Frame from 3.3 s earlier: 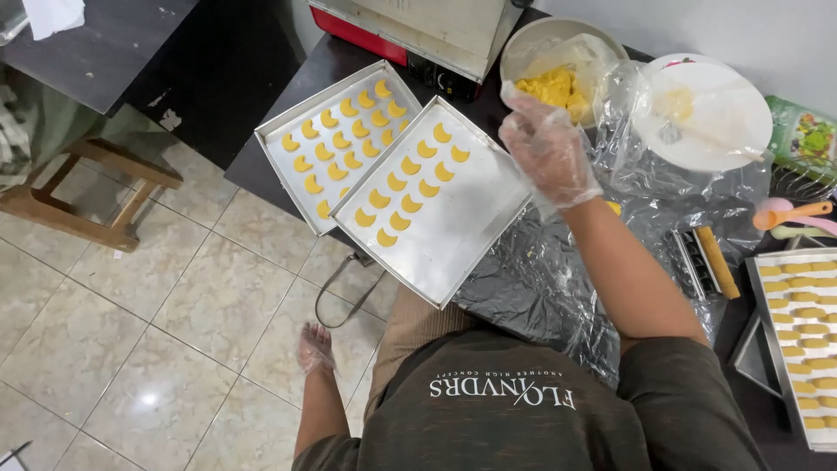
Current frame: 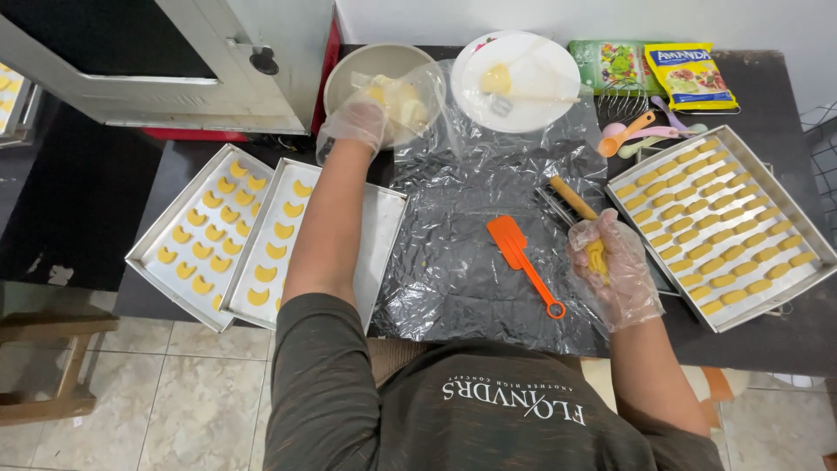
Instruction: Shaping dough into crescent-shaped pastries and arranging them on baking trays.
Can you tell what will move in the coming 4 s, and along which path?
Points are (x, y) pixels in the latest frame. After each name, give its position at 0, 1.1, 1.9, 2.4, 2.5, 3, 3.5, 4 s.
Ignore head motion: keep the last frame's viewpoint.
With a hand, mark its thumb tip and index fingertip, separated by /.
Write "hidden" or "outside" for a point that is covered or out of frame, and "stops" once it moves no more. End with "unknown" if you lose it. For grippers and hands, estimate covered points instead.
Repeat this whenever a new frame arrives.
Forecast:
small lump of yellow dough: (596, 259) (610, 254) (609, 262) (616, 266) (618, 265) (584, 251) (536, 254) (536, 265)
left hand: (401, 115)/(393, 94) (366, 114)/(364, 102) (346, 112)/(346, 111) (357, 108)/(349, 102) (362, 91)/(360, 92) (356, 98)/(350, 88) (414, 244)/(392, 251) (366, 122)/(359, 133)
right hand: (611, 213)/(587, 235) (619, 208)/(602, 240) (621, 218)/(603, 240) (628, 224)/(605, 246) (629, 224)/(606, 245) (591, 218)/(568, 217) (571, 224)/(546, 227) (538, 231)/(522, 249)

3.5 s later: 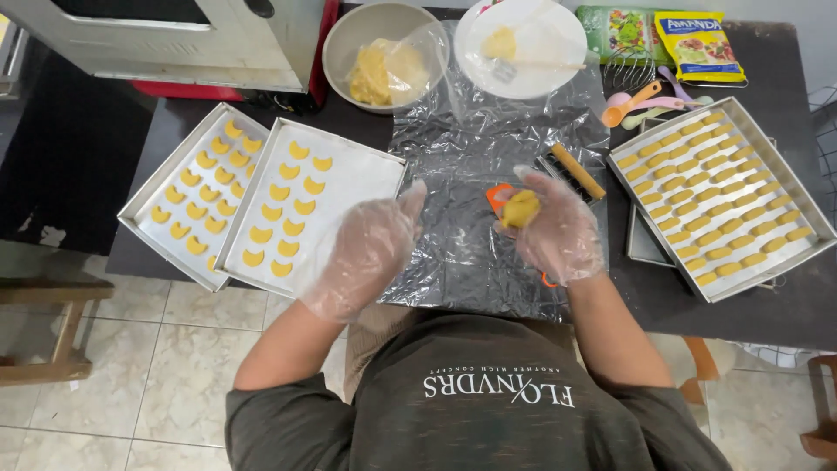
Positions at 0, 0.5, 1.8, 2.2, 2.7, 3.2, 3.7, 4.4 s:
small lump of yellow dough: (521, 209) (518, 215) (464, 175) (473, 176) (459, 157) (430, 141) hidden hidden
small clear plastic wrap: (412, 63) (412, 63) (412, 63) (407, 63) (397, 58) (408, 64) (397, 24) (407, 39)
left hand: (399, 197)/(377, 205) (356, 78)/(349, 90) (347, 82)/(343, 75) (348, 75)/(344, 72) (333, 37)/(342, 12) (360, 57)/(349, 38) (341, 30)/(357, 19) (365, 67)/(360, 73)
right hand: (556, 179)/(531, 181) (521, 179)/(505, 200) (453, 144)/(451, 155) (464, 147)/(460, 156) (454, 127)/(448, 142) (424, 122)/(412, 119) (363, 80)/(375, 87) (374, 95)/(379, 83)

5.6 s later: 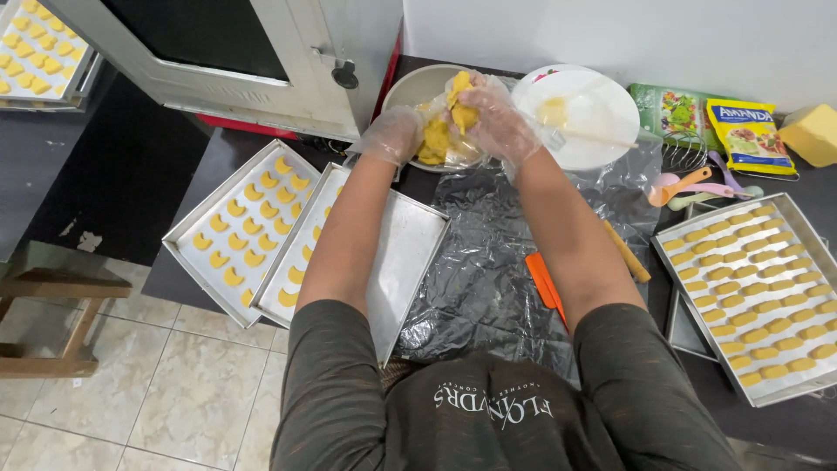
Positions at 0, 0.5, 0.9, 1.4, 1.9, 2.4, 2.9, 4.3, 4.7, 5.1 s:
small lump of yellow dough: (462, 105) (542, 220) (557, 301) (541, 297) (523, 301) (504, 305) (531, 292) (543, 311) (565, 304) (565, 291)
small clear plastic wrap: (451, 120) (470, 122) (470, 124) stops
left hand: (410, 126)/(412, 137) (411, 121)/(406, 131) (439, 148)/(425, 147) (439, 147)/(424, 146) (429, 135)/(411, 137) (423, 142)/(408, 141) (483, 321)/(479, 290) (529, 334)/(529, 311) (515, 322)/(512, 311) (513, 325)/(510, 315)
right hand: (457, 94)/(458, 91) (524, 193)/(529, 186) (535, 293)/(540, 278) (517, 310)/(517, 296) (496, 317)/(500, 302) (492, 322)/(492, 271) (512, 293)/(506, 289) (562, 285)/(531, 278) (585, 274)/(562, 276) (602, 273)/(572, 275)

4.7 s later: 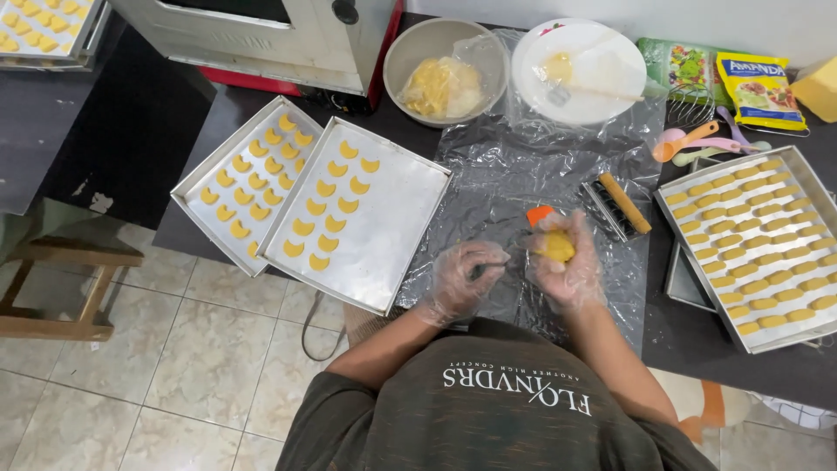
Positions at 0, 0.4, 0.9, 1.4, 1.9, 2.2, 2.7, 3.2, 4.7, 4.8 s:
small lump of yellow dough: (557, 246) (557, 231) (567, 244) (558, 226) (560, 236) (564, 240) (498, 252) (503, 261) (502, 254) (499, 253)
left hand: (507, 263)/(504, 253) (504, 264)/(502, 255) (504, 263)/(502, 257) (504, 262)/(500, 257) (502, 261)/(500, 254) (504, 258)/(500, 242) (516, 267)/(504, 235) (516, 274)/(509, 244) (476, 236)/(469, 203) (473, 235)/(471, 204)
right hand: (578, 215)/(554, 218) (594, 211)/(564, 215) (608, 210)/(580, 217) (592, 216)/(573, 201) (580, 217)/(568, 205) (527, 233)/(540, 229) (498, 229)/(489, 216) (395, 174)/(403, 165) (511, 257)/(518, 251) (511, 254)/(522, 234)

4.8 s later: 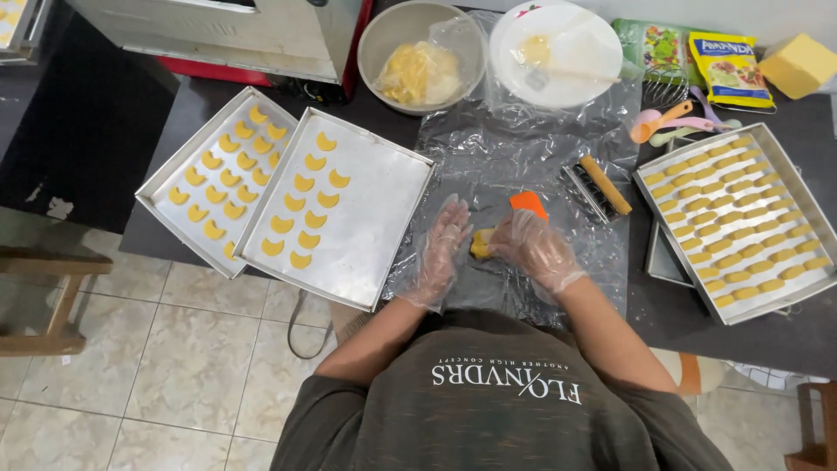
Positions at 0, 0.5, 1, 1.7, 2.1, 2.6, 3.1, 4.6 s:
small lump of yellow dough: (483, 243) (473, 243) (486, 235) (487, 227) stops
right hand: (495, 244)/(505, 224) (473, 253)/(477, 248) (498, 240)/(492, 215) (465, 242)/(472, 249) (519, 221)/(515, 203) (459, 230)/(474, 223) (520, 208)/(502, 205) (476, 231)/(483, 191)

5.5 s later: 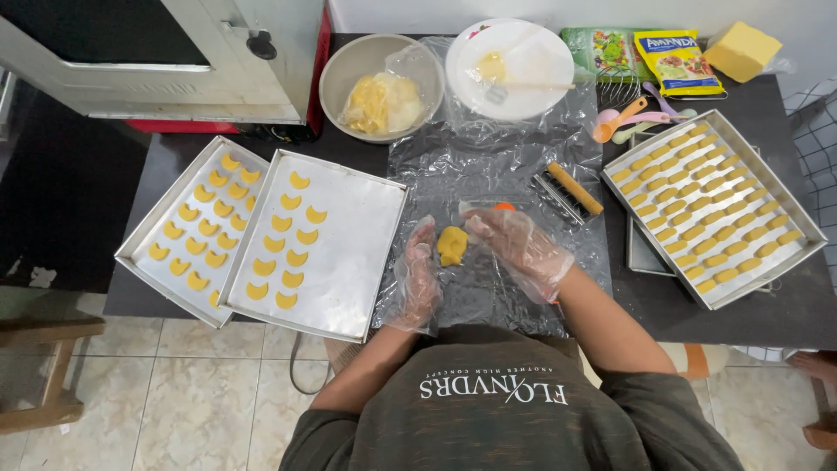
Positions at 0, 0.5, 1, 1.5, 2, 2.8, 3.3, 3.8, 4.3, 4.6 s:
orange spatula: (505, 208) (505, 208) (505, 208) (505, 208) (505, 208) (505, 208) (505, 208) (541, 228) (618, 14) outside
small lump of yellow dough: (452, 245) (458, 236) (463, 228) hidden hidden hidden (471, 251) (478, 247) hidden hidden
left hand: (421, 249)/(425, 222) (417, 245)/(424, 220) (417, 248)/(425, 222) (416, 248)/(422, 224) (416, 249)/(423, 223) (418, 249)/(424, 223) (449, 253)/(437, 221) (494, 258)/(495, 230) (506, 259)/(505, 223) (499, 260)/(505, 226)
right hand: (451, 251)/(442, 230) (442, 255)/(452, 254) (464, 233)/(463, 231) (448, 253)/(465, 247) (461, 229)/(456, 224) (453, 254)/(468, 256) (494, 238)/(506, 213) (541, 259)/(541, 239) (629, 49)/(621, 36) (597, 67)/(584, 12)

